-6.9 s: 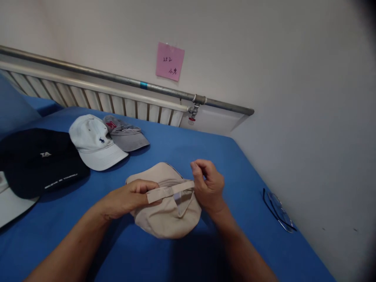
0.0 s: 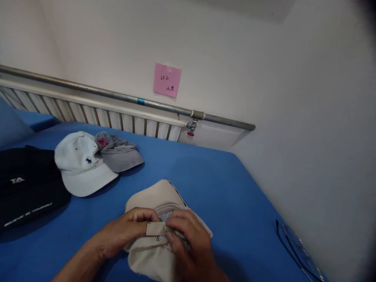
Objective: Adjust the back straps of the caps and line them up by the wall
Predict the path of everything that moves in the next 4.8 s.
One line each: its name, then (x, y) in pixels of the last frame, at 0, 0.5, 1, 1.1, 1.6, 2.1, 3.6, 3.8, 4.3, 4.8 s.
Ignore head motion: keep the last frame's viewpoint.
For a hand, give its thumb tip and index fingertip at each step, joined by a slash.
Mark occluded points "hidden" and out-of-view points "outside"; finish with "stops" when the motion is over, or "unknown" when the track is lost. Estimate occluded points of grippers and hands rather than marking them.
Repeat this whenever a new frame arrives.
beige baseball cap: (162, 230) (158, 236) (154, 242) (153, 241) (155, 240) (155, 240) (156, 237) (156, 236) (155, 233) (155, 232)
left hand: (162, 227)/(159, 231) (154, 237)/(152, 251) (151, 249)/(153, 258) (149, 252)/(154, 259) (146, 256)/(159, 253) (154, 251)/(158, 231) (160, 249)/(155, 231) (161, 251)/(156, 233) (161, 246)/(157, 232) (161, 246)/(158, 235)
right hand: (171, 231)/(166, 225) (159, 253)/(158, 252) (163, 249)/(164, 247) (162, 247)/(164, 245) (166, 247)/(168, 243) (166, 244)/(170, 242) (175, 247)/(168, 259) (173, 251)/(168, 259) (170, 252)/(167, 257) (168, 249)/(165, 256)

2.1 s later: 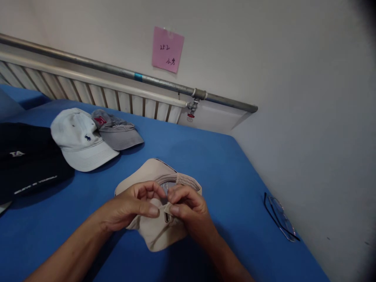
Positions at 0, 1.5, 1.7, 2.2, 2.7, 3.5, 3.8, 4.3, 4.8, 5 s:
left hand: (159, 211)/(162, 197) (164, 210)/(159, 198) (165, 212)/(160, 199) (164, 208)/(161, 199) (164, 208)/(162, 200) (161, 204)/(155, 196) (162, 206)/(154, 197) (161, 208)/(156, 200) stops
right hand: (170, 206)/(174, 204) (177, 209)/(172, 217) (176, 212)/(171, 217) (173, 213)/(170, 217) (171, 211)/(168, 216) (171, 209)/(168, 203) (171, 207)/(167, 197) (169, 211)/(167, 209) (163, 211)/(168, 209) (164, 212)/(167, 202)

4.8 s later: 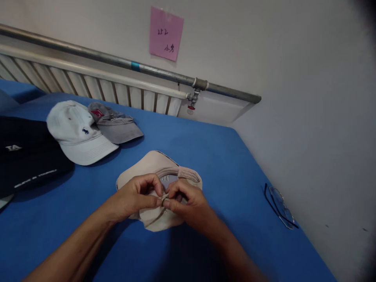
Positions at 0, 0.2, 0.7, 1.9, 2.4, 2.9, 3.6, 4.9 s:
beige baseball cap: (160, 190) (160, 191) (159, 191) (159, 194) (162, 190) (164, 190) (190, 222) outside
left hand: (163, 203)/(158, 196) (161, 201)/(156, 194) (160, 201)/(155, 193) (161, 200)/(157, 204) (157, 191)/(160, 181) (158, 192)/(162, 194) (207, 232)/(194, 230) outside
right hand: (165, 202)/(170, 200) (165, 203)/(168, 194) (166, 204)/(164, 195) (167, 207)/(162, 196) (173, 199)/(167, 186) (181, 202)/(173, 191) (222, 223)/(220, 221) (365, 265)/(352, 245)

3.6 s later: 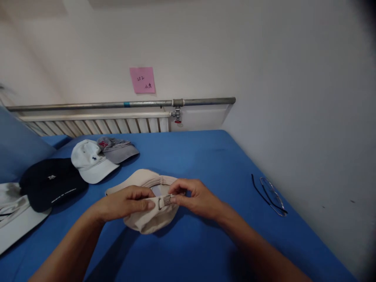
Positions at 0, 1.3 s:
beige baseball cap: (147, 201) (244, 240)
left hand: (157, 205)/(156, 210) (244, 221)/(234, 222)
right hand: (173, 200)/(170, 198) (262, 209)/(253, 197)

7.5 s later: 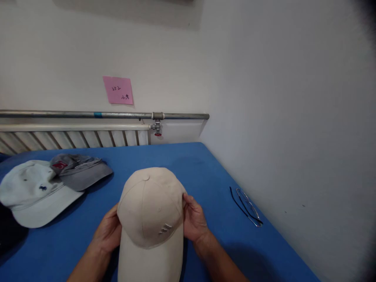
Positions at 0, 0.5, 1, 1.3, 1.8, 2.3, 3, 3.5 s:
beige baseball cap: (152, 225) (157, 229) (163, 231) (159, 229) (159, 233) (161, 232) (130, 202) (128, 201)
left hand: (130, 202)/(137, 196) (140, 210)/(147, 201) (143, 211)/(143, 217) (136, 205)/(139, 200) (136, 204)/(137, 198) (139, 214)/(144, 205) (105, 190)/(120, 182) (106, 190)/(118, 182)
right hand: (183, 194)/(173, 196) (189, 199)/(176, 202) (195, 199)/(177, 197) (188, 184)/(179, 187) (185, 187)/(181, 189) unknown

